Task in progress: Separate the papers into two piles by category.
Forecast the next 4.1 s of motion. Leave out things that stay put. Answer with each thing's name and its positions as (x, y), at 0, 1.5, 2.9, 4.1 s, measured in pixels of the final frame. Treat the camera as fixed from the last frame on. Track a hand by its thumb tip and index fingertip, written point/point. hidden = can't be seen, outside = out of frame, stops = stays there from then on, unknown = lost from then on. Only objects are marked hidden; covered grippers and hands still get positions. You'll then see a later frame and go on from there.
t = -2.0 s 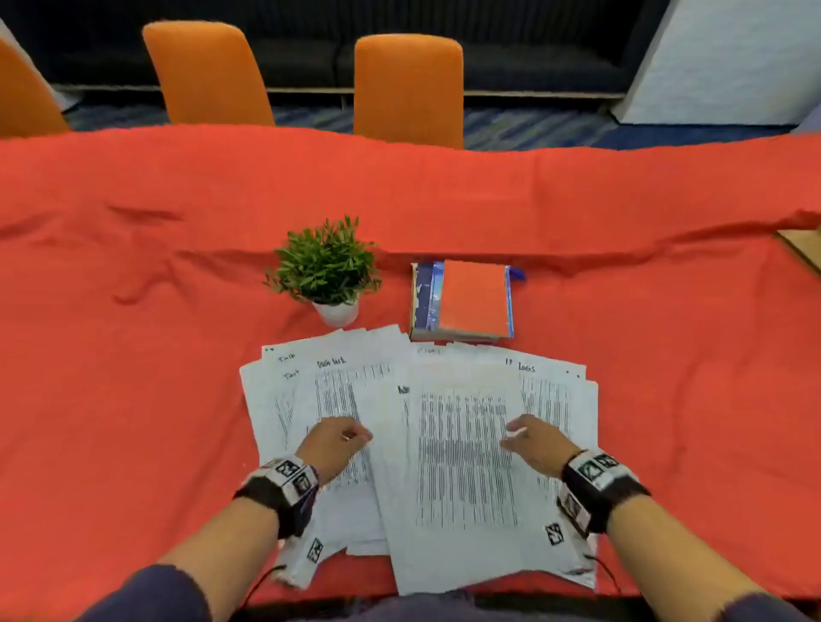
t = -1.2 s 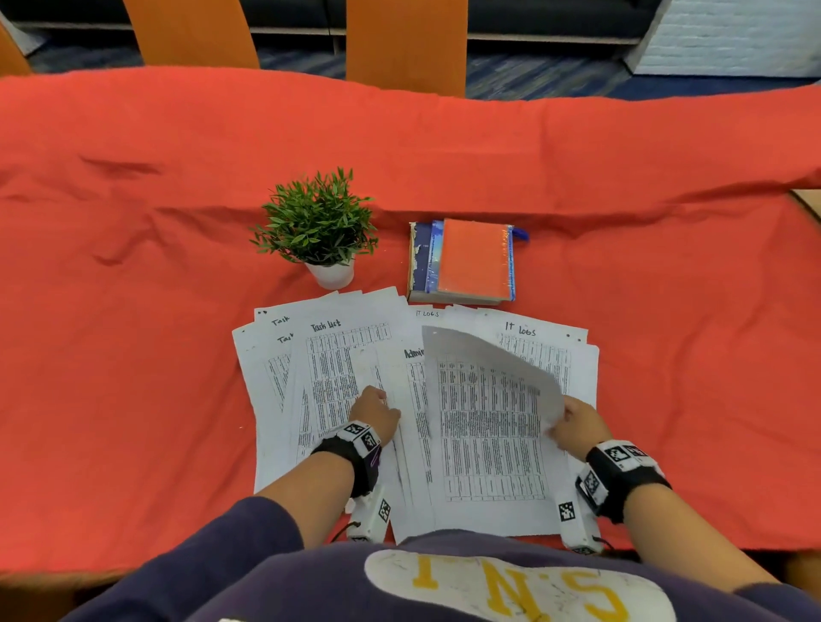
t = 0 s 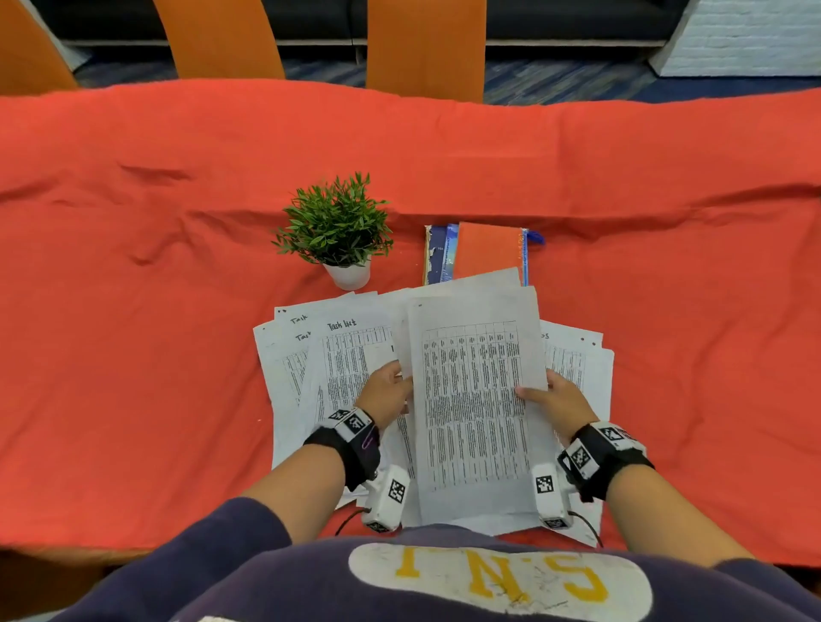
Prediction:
stack of printed sheets topped by 'Task list': (476, 404) (505, 422) (454, 372) (327, 377)
left hand: (416, 379)/(424, 368) (386, 405)/(387, 398) (375, 343)/(376, 328) (287, 384)/(280, 367)
right hand: (514, 391)/(520, 378) (551, 415)/(550, 398) (506, 357)/(504, 346) (468, 399)/(466, 407)

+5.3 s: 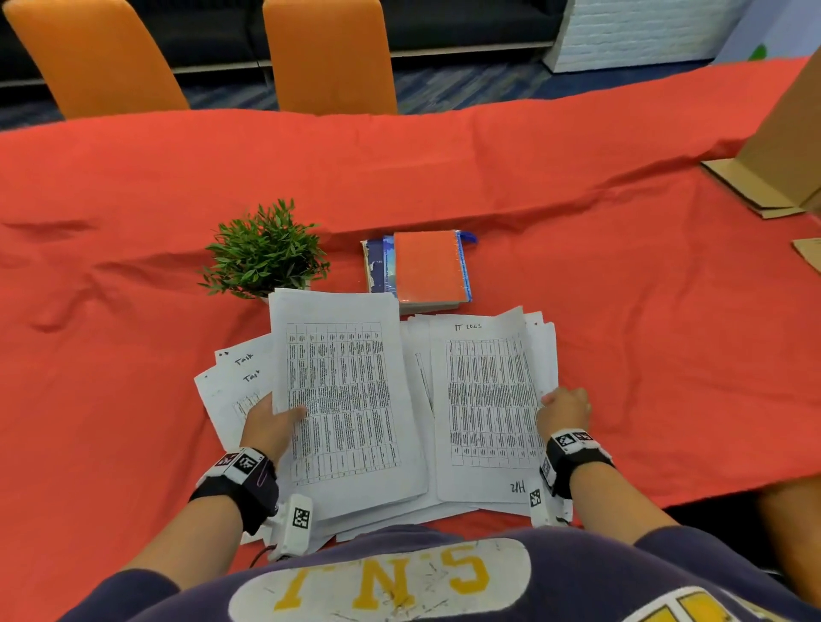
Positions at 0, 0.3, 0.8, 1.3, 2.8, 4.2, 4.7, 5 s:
stack of printed sheets topped by 'Task list': (344, 401) (349, 402) (348, 407) (351, 398) (409, 383) (413, 384) (417, 372) (359, 378)
left hand: (304, 407)/(296, 391) (310, 408)/(301, 393) (307, 413)/(301, 397) (310, 403)/(306, 389) (274, 453)/(261, 439) (207, 388)/(212, 386) (169, 346)/(147, 338) (281, 377)/(279, 370)
right hand: (555, 416)/(543, 408) (553, 415)/(540, 414) (538, 416)/(540, 406) (591, 349)/(590, 353) (443, 382)/(446, 376) (447, 385)/(451, 377) (444, 372)/(446, 361) (443, 378)/(432, 363)

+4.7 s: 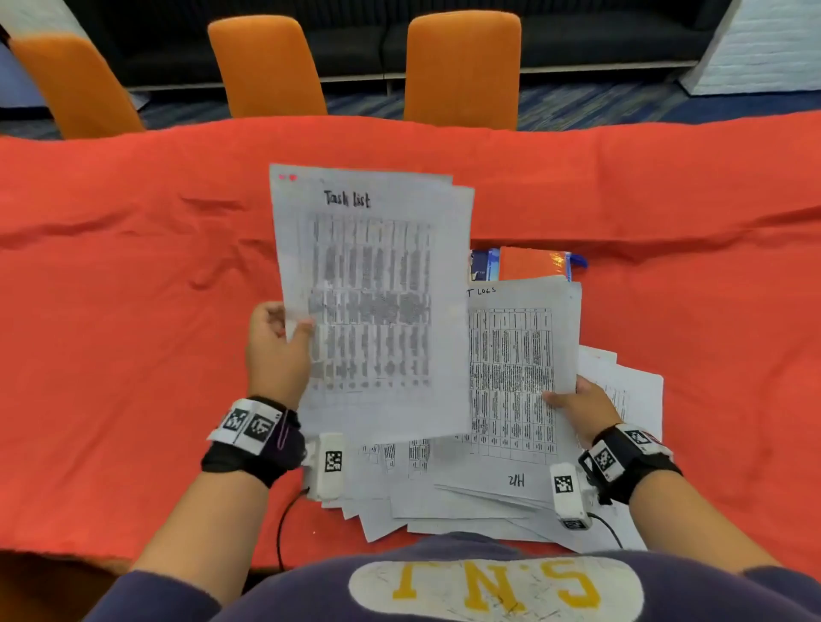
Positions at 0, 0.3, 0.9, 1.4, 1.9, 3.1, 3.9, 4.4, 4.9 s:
stack of printed sheets topped by 'Task list': (511, 387) (456, 380) (478, 373) (473, 346) (476, 366) (452, 330) (473, 338) (462, 365) (428, 326)
left hand: (309, 318)/(295, 307) (388, 364)/(386, 357) (425, 364)/(423, 348) (429, 343)/(407, 311) (426, 333)/(408, 316) (375, 289)/(370, 269) (409, 311)/(409, 290) (406, 323)/(399, 307) (352, 287)/(345, 268)
right hand: (540, 393)/(544, 383) (539, 399)/(530, 382) (542, 350)/(536, 351) (514, 352)/(523, 324) (515, 347)/(519, 329) (533, 391)/(530, 371) (511, 357)/(514, 341) (491, 364)/(496, 347) (513, 400)/(517, 385)

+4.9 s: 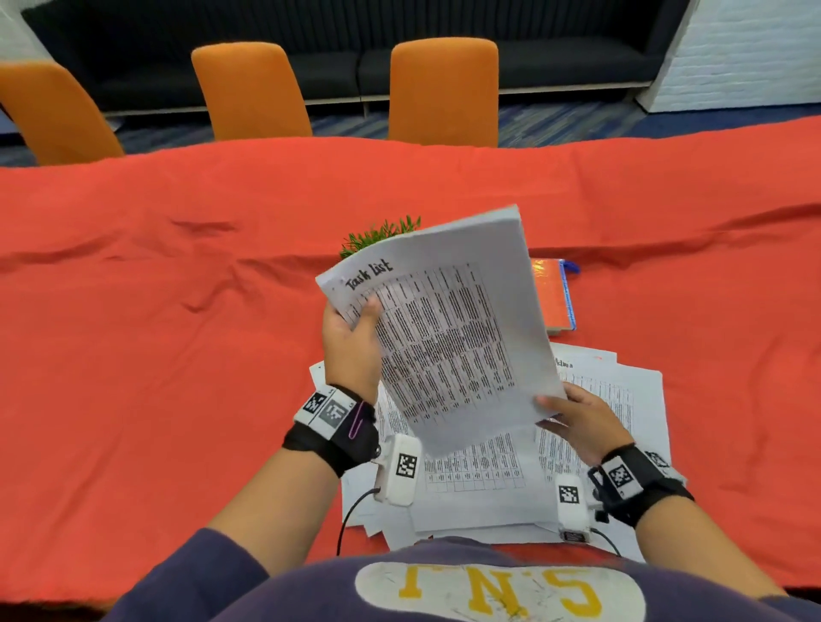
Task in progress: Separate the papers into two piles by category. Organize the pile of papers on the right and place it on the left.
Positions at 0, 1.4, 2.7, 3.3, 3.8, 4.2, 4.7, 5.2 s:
stack of printed sheets topped by 'Task list': (449, 333) (468, 331) (497, 400) (497, 395) (513, 340) (487, 346) (442, 364) (290, 382)
left hand: (375, 299)/(368, 280) (376, 298)/(368, 284) (419, 387)/(414, 375) (422, 383)/(420, 371) (454, 325)/(457, 320) (426, 328)/(419, 308) (395, 393)/(388, 384) (237, 398)/(239, 393)
right hand: (536, 400)/(532, 387) (530, 381)/(526, 361) (569, 405)/(569, 391) (570, 401)/(575, 385) (545, 321)/(553, 332) (524, 336)/(525, 325) (473, 399)/(478, 391) (324, 402)/(327, 390)

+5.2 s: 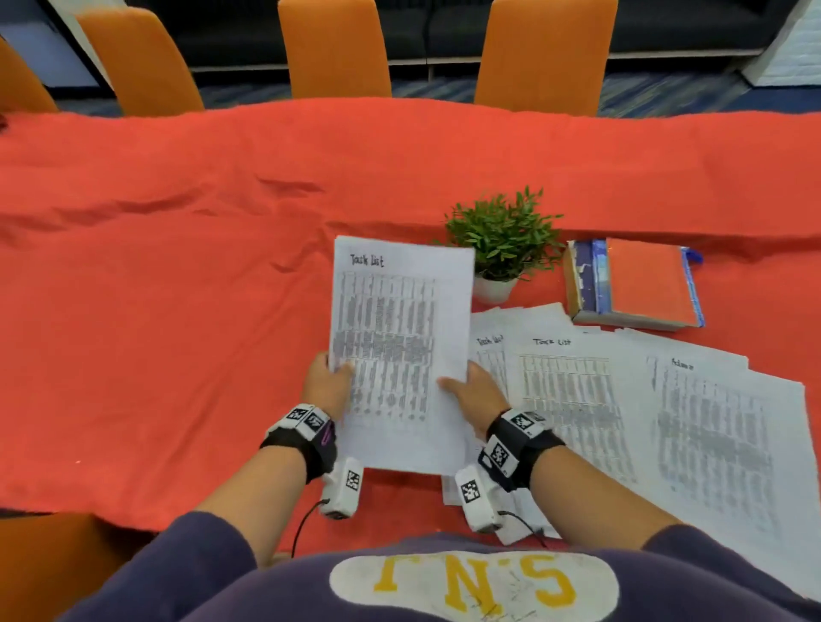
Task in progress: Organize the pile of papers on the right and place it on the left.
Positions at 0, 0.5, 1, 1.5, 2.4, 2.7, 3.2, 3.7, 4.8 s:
stack of printed sheets topped by 'Task list': (398, 353) (341, 421) stops
stack of printed sheets topped by 'H.R': (573, 413) (573, 413) (573, 413) (601, 424) (671, 415) (631, 390) (627, 412) (657, 421) (661, 421)
left hand: (346, 364)/(347, 359) (292, 441)/(278, 431) (341, 416)/(317, 392) (505, 422)/(486, 401) (481, 403)/(483, 405) (507, 390)/(497, 384) (553, 422)/(555, 415) (530, 419)/(518, 410) (477, 389)/(484, 392)
right hand: (437, 378)/(435, 365) (400, 429)/(401, 418) (606, 436)/(658, 423) (658, 432)/(660, 429) (715, 436)/(711, 422) (666, 392)/(662, 395) (661, 402)/(664, 393) (700, 413)/(695, 407) (703, 411)/(698, 401)

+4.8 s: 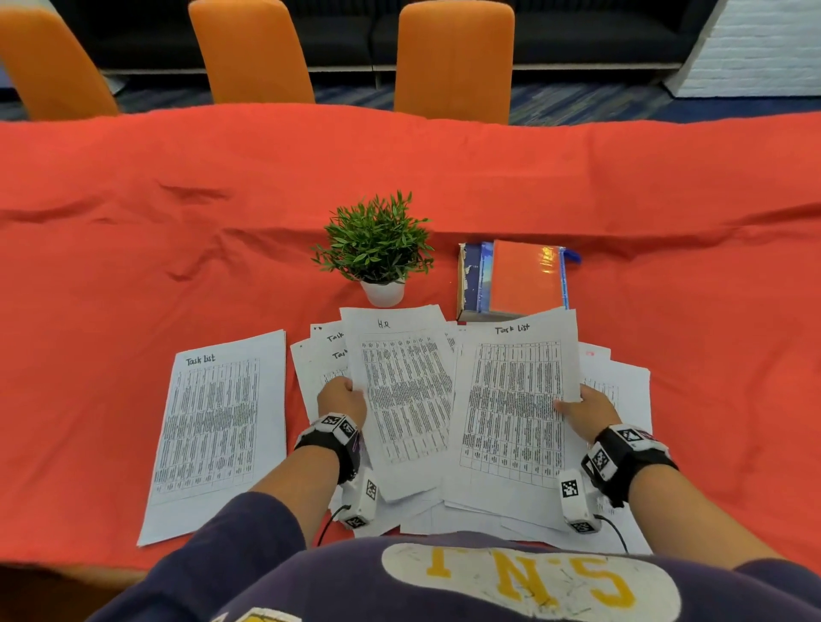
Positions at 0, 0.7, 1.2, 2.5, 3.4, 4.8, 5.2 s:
stack of printed sheets topped by 'H.R': (516, 413) (448, 380) (455, 406) (487, 422) (463, 395) (463, 322) (453, 351)
left hand: (349, 392)/(353, 394) (349, 355)/(340, 353) (391, 378)/(386, 375) (345, 376)/(345, 381) (400, 388)/(391, 381) (400, 333)/(401, 315) (399, 338)/(390, 316)
right hand: (556, 402)/(557, 393) (537, 378)/(535, 363) (530, 359)/(502, 374) (520, 418)/(526, 409) (518, 408)/(507, 404) (505, 356)/(510, 338) (488, 359)/(494, 339)

